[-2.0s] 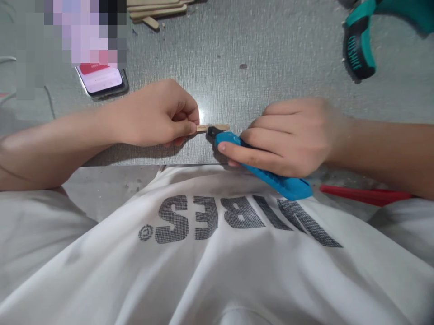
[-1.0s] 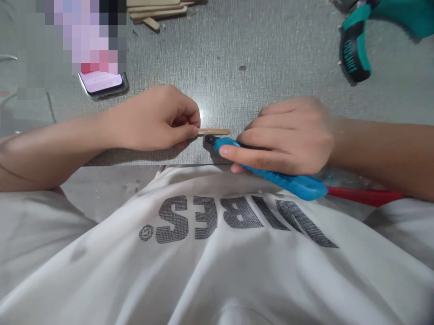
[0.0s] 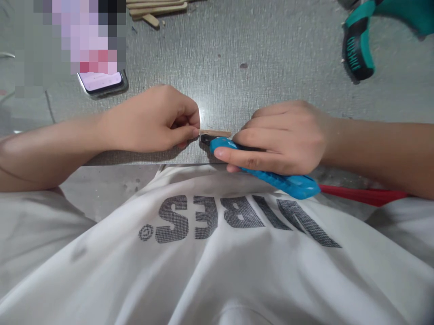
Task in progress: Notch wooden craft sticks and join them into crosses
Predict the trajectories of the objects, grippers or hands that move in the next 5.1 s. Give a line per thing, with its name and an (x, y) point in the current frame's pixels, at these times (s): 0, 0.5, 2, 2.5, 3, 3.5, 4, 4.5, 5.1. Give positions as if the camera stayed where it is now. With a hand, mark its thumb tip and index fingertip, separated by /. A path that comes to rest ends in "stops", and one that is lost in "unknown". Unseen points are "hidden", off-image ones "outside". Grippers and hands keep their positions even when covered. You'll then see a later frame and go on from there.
blue utility knife: (258, 167) (256, 167) hidden (330, 53) (263, 93) (244, 106) (243, 106) (256, 108) (244, 105)
wooden craft stick: (210, 133) (209, 133) (214, 136) (212, 106) (208, 101) (205, 106) (204, 102) (204, 86) (208, 101)
left hand: (192, 131)/(184, 145) (191, 130)/(185, 144) (192, 135)/(191, 142) (183, 106)/(181, 119) (188, 109)/(183, 118) (192, 117)/(177, 131) (196, 116)/(179, 132) (190, 99)/(167, 110) (192, 109)/(178, 120)

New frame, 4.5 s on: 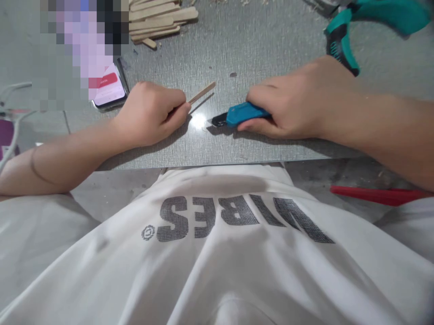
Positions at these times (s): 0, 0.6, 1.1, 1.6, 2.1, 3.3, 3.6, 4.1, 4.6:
blue utility knife: (251, 111) (238, 110) (238, 111) (237, 112) (234, 112) (236, 103) (241, 108) stops
wooden craft stick: (199, 95) (204, 108) (203, 108) (204, 108) (200, 107) (202, 98) (202, 101) (202, 109) (204, 111)
left hand: (186, 107)/(166, 118) (189, 116)/(177, 127) (187, 117)/(178, 127) (186, 117)/(178, 129) (185, 119)/(180, 129) (189, 110)/(174, 123) (190, 104)/(169, 120) (190, 111)/(169, 126) (192, 117)/(174, 127)
right hand: (228, 127)/(248, 110) (219, 120)/(236, 114) (217, 118)/(239, 117) (216, 119)/(240, 116) (216, 124)/(237, 109) (218, 117)/(234, 101) (221, 117)/(238, 111) (223, 112)/(241, 113) (220, 117)/(248, 116)

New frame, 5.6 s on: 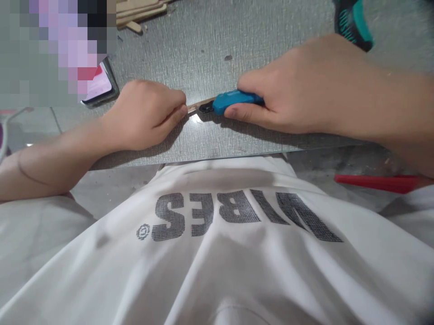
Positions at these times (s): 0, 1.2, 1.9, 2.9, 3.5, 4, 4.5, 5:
left hand: (188, 108)/(168, 120) (186, 116)/(171, 127) (185, 110)/(186, 111) (186, 113)/(179, 123) (188, 114)/(181, 120) (191, 116)/(182, 120) (192, 113)/(178, 117) (198, 117)/(178, 118)
right hand: (216, 110)/(247, 107) (210, 117)/(247, 115) (219, 110)/(241, 99) (220, 108)/(245, 105) (222, 111)/(246, 107) (219, 110)/(240, 106) (218, 105)/(241, 95) (219, 110)/(239, 102)

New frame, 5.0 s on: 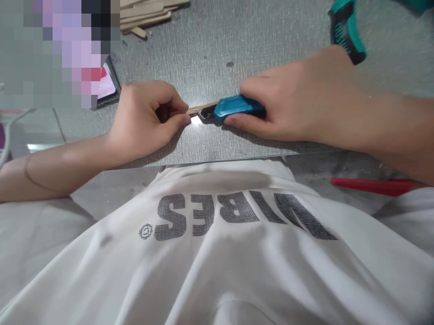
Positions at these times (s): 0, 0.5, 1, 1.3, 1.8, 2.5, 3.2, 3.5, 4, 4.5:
blue utility knife: (242, 107) (243, 101) (246, 101) (243, 102) (242, 97) (242, 95) (254, 85) (253, 97) (244, 101) (240, 102)
wooden craft stick: (201, 108) (199, 108) (198, 116) (200, 118) (203, 124) (204, 120) (206, 125) (204, 123) (200, 108) (203, 101)
left hand: (199, 120)/(180, 121) (183, 105)/(186, 114) (185, 104)/(187, 114) (188, 104)/(191, 112) (190, 111)/(190, 122) (196, 115)/(187, 119) (181, 124)/(183, 134) (190, 126)/(176, 132) (198, 118)/(183, 119) (192, 111)/(178, 122)
right hand: (220, 114)/(238, 106) (217, 114)/(237, 96) (223, 116)/(240, 99) (220, 116)/(238, 99) (218, 111)/(237, 99) (222, 106)/(242, 92) (231, 96)/(250, 84) (227, 109)/(251, 94) (220, 114)/(250, 100) (217, 111)/(245, 109)

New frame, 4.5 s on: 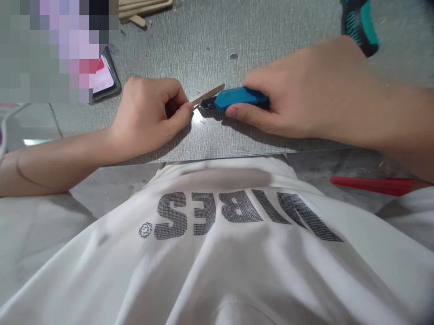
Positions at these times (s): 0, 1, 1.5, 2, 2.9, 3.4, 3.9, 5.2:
blue utility knife: (243, 97) (239, 98) (234, 95) (238, 89) (248, 92) (248, 96) (250, 96) (241, 92)
wooden craft stick: (205, 96) (204, 94) (201, 88) (201, 87) (204, 96) (204, 99) (205, 99) (201, 89)
left hand: (194, 106)/(179, 117) (194, 107)/(180, 116) (189, 107)/(179, 116) (191, 100)/(173, 108) (189, 96)/(169, 111) (188, 99)/(166, 113) (187, 103)/(174, 117) (192, 101)/(168, 111)
right hand: (219, 107)/(248, 105) (215, 107)/(246, 108) (215, 106)/(240, 96) (215, 105)/(242, 89) (220, 105)/(253, 98) (224, 106)/(257, 100) (223, 107)/(267, 106) (223, 106)/(250, 86)

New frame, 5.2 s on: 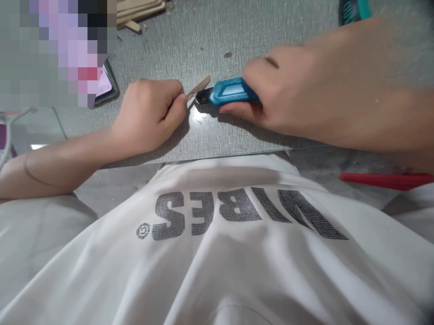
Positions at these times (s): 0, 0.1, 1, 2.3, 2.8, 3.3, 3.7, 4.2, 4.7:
blue utility knife: (238, 90) (238, 90) (241, 89) (241, 86) (244, 80) (246, 76) (247, 69) (245, 80) (245, 76)
wooden craft stick: (196, 89) (196, 90) (199, 94) (200, 90) (199, 85) (198, 76) (197, 67) (197, 71) (193, 56)
left hand: (188, 101)/(165, 112) (190, 101)/(165, 111) (185, 104)/(168, 116) (185, 101)/(161, 115) (184, 85)/(160, 111) (196, 82)/(159, 112) (198, 80)/(167, 116) (184, 93)/(168, 116) (200, 72)/(173, 113)
right hand: (218, 105)/(247, 83) (221, 100)/(247, 82) (214, 101)/(259, 100) (271, 63)/(245, 111) (248, 64)/(249, 65) (240, 75)/(245, 68) (221, 86)/(240, 72) (218, 96)/(248, 84) (211, 93)/(240, 79)

